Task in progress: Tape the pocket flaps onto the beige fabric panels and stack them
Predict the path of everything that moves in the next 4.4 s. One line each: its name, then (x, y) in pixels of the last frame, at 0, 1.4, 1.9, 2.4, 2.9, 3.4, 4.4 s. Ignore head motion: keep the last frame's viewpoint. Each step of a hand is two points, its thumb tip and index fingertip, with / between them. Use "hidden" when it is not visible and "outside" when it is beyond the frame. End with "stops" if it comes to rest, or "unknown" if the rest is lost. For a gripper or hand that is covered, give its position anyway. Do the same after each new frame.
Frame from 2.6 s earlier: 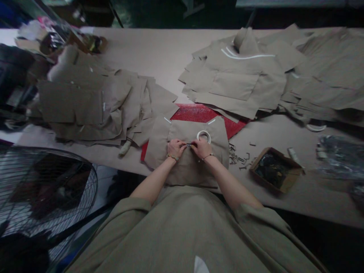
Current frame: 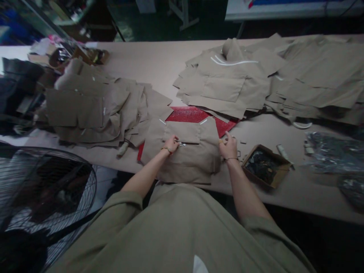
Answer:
white tape roll: (227, 139) hidden hidden (278, 171) (283, 169) (201, 155) (194, 135)
beige fabric panel with pocket: (183, 150) hidden (231, 76) stops
beige fabric panel with pocket: (90, 109) (96, 103) (136, 118) (181, 136) (182, 140) stops
left hand: (178, 144)/(179, 141) (120, 108)/(114, 105) unknown

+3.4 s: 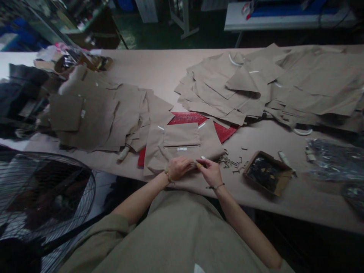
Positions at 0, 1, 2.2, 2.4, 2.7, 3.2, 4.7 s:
white tape roll: (202, 162) (195, 140) (195, 140) (195, 140) (195, 139) (194, 137) (194, 167)
left hand: (190, 164)/(192, 159) (180, 150)/(181, 147) (181, 147)/(181, 148) (181, 148)/(181, 149) (180, 148)/(180, 147) (181, 150)/(180, 148) (187, 161)/(189, 162)
right hand: (198, 163)/(197, 160) (184, 149)/(186, 148) (185, 148)/(185, 148) (185, 148)/(185, 148) (186, 148)/(184, 146) (184, 148)/(186, 145) (193, 154)/(191, 159)

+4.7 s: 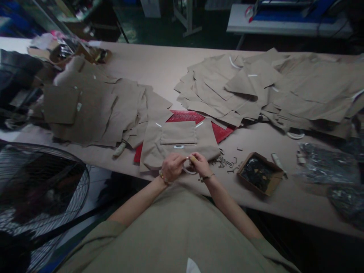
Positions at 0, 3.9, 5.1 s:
white tape roll: (191, 165) (275, 173) (188, 135)
beige fabric panel with pocket: (81, 108) (162, 133) (177, 147)
left hand: (184, 159)/(186, 160) (171, 160)/(174, 158) (170, 141)/(172, 139)
right hand: (190, 153)/(187, 157) (262, 161)/(262, 167) (179, 142)/(180, 143)

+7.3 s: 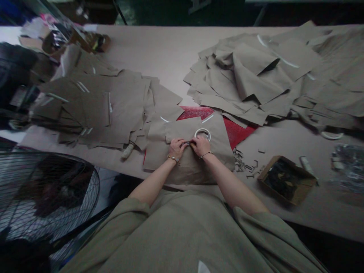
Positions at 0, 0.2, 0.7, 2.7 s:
white tape roll: (202, 135) (203, 135) (202, 135) (205, 148)
left hand: (186, 144)/(186, 142) (186, 144)/(187, 142) (187, 144)/(187, 142) (199, 149)/(200, 148)
right hand: (190, 143)/(191, 142) (190, 143)/(191, 143) (191, 142)/(190, 142) (202, 156)/(202, 138)

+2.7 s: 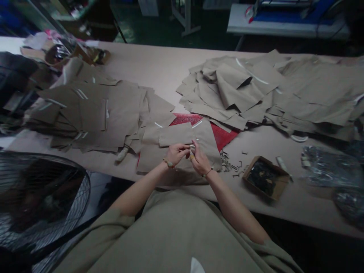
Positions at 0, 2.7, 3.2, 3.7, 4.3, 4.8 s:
white tape roll: (194, 149) hidden hidden (216, 152) (198, 146) (197, 144)
beige fabric panel with pocket: (179, 149) hidden (238, 79) stops
beige fabric panel with pocket: (106, 114) (115, 111) (114, 107) (181, 156) stops
left hand: (188, 149)/(190, 149) (139, 118)/(139, 118) (146, 115)/(141, 114) (181, 166)/(180, 165) (180, 150)/(181, 151) (180, 150)/(182, 150)

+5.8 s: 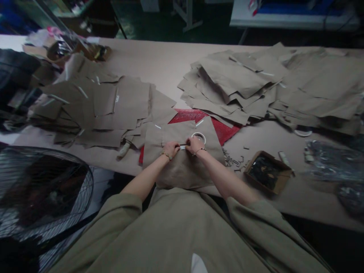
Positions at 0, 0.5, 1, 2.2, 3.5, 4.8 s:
white tape roll: (198, 140) (281, 177) (286, 178) (218, 157) (197, 139) (196, 138)
left hand: (179, 147)/(180, 147) (180, 149)/(180, 148) (181, 161)/(182, 158) (192, 150)/(193, 150) (180, 147)/(180, 146) (181, 148)/(181, 147)
right hand: (186, 147)/(186, 143) (259, 170)/(260, 169) (267, 172)/(265, 171) (205, 160)/(205, 157) (185, 146)/(185, 145) (184, 146)/(186, 144)

